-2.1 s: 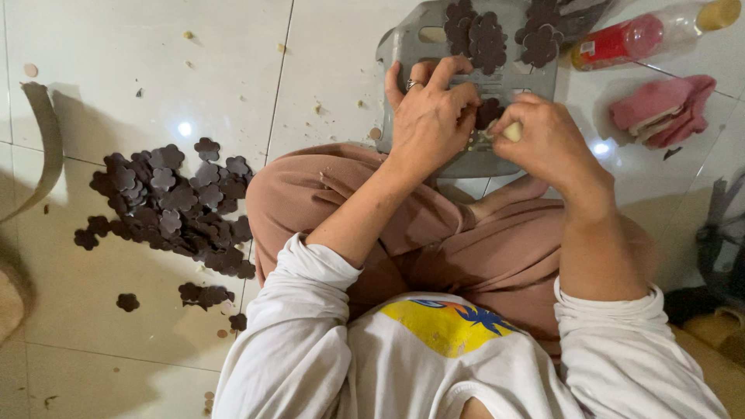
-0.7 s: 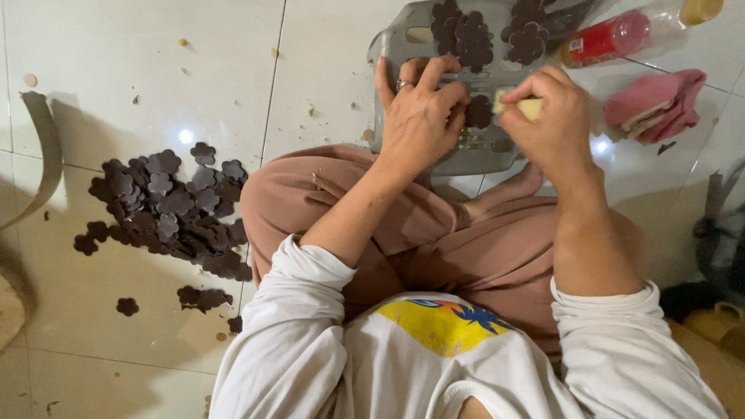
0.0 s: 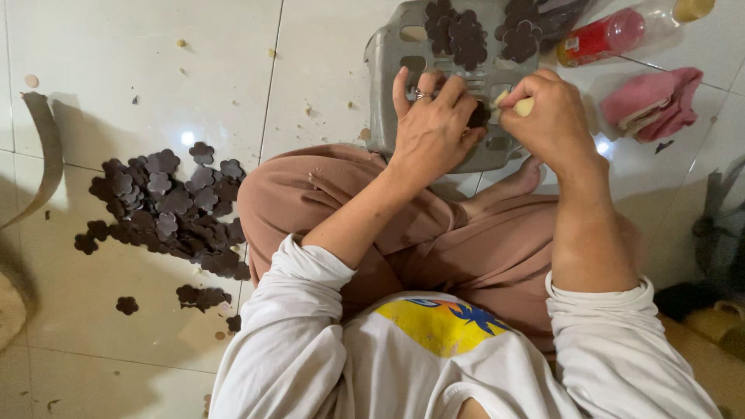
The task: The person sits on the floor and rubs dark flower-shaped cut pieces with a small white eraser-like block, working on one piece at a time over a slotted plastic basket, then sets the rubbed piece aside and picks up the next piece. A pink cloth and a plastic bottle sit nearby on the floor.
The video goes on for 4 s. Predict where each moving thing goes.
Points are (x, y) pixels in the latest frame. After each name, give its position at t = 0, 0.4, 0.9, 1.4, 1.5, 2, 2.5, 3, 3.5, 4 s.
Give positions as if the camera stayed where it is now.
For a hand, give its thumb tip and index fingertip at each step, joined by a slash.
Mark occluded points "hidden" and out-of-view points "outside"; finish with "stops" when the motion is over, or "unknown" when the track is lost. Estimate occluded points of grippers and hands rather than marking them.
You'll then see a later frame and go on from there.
small pale yellow eraser-like block: (520, 106) (524, 102) hidden hidden hidden hidden hidden hidden hidden (492, 98)
dark flower-shaped cut piece: (477, 114) (483, 108) (474, 97) (467, 96) (467, 96) (464, 97) (467, 98) (471, 101) (472, 105) hidden
left hand: (480, 129)/(470, 113) (466, 109)/(473, 92) (466, 113)/(464, 106) (459, 112)/(453, 110) (457, 113)/(452, 111) (455, 113)/(450, 110) (457, 116)/(455, 111) (461, 109)/(459, 108) stops
right hand: (505, 111)/(509, 102) (507, 108)/(513, 96) (481, 102)/(481, 94) (473, 100)/(476, 99) (473, 99)/(476, 98) (472, 101)/(475, 98) (470, 103)/(471, 103) (478, 100)/(482, 93) (486, 97)/(487, 93) (485, 94)/(482, 89)

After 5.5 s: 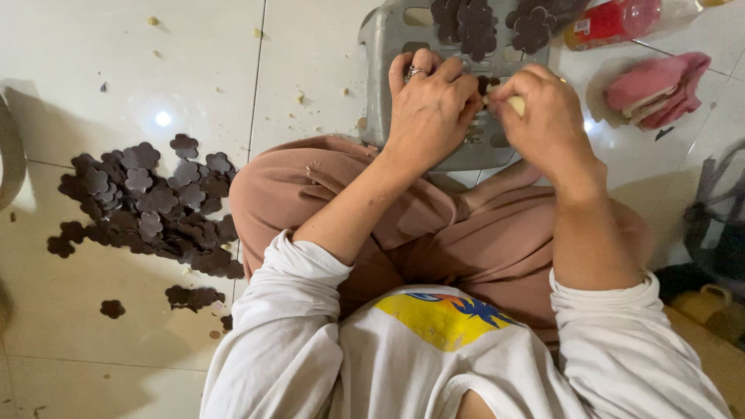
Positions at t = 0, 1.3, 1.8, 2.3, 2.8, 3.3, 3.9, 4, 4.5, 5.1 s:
small pale yellow eraser-like block: (513, 105) hidden (487, 121) (492, 127) (513, 111) (529, 115) (541, 88) (515, 98) (526, 87) (498, 104)
dark flower-shaped cut piece: (487, 87) (476, 94) (473, 97) (474, 101) (472, 107) (475, 108) stops
left hand: (473, 101)/(469, 100) (461, 87)/outside (460, 88)/(449, 1) (462, 89)/outside (461, 86)/(451, 1) (463, 90)/(461, 21) (456, 124)/(474, 119) (455, 125)/(473, 120) (442, 185)/(468, 125) (447, 173)/(468, 127)
right hand: (494, 104)/(501, 98) (474, 114)/(477, 111) (475, 114)/(480, 111) (476, 119)/(485, 114) (488, 115)/(495, 109) (510, 118)/(516, 110) (520, 90)/(524, 74) (498, 101)/(501, 85) (501, 90)/(509, 89) (483, 105)/(491, 100)

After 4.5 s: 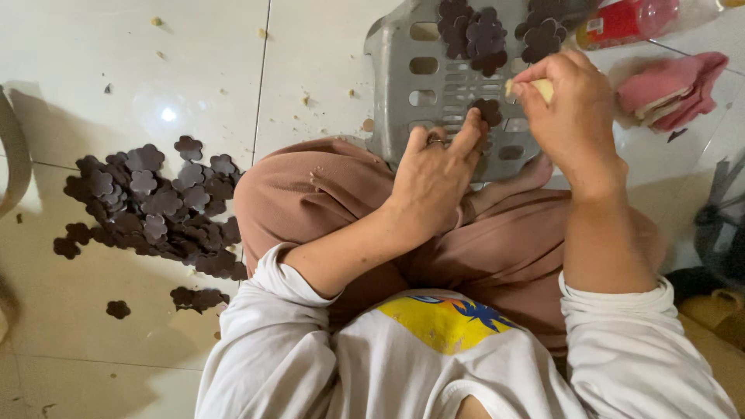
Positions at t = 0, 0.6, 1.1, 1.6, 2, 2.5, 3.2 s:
small pale yellow eraser-like block: (534, 90) (505, 106) (524, 106) outside outside outside outside
plastic bottle with red label and yellow cap: (653, 17) (653, 17) (653, 17) (653, 17) (653, 17) (664, 1) outside
left hand: (447, 188)/(474, 128) (451, 177)/(474, 130) (449, 172)/(473, 133) (447, 164)/(475, 120) (447, 161)/(475, 117) stops
right hand: (509, 92)/(516, 91) (490, 107)/(497, 102) (511, 111)/(518, 102) outside outside outside outside

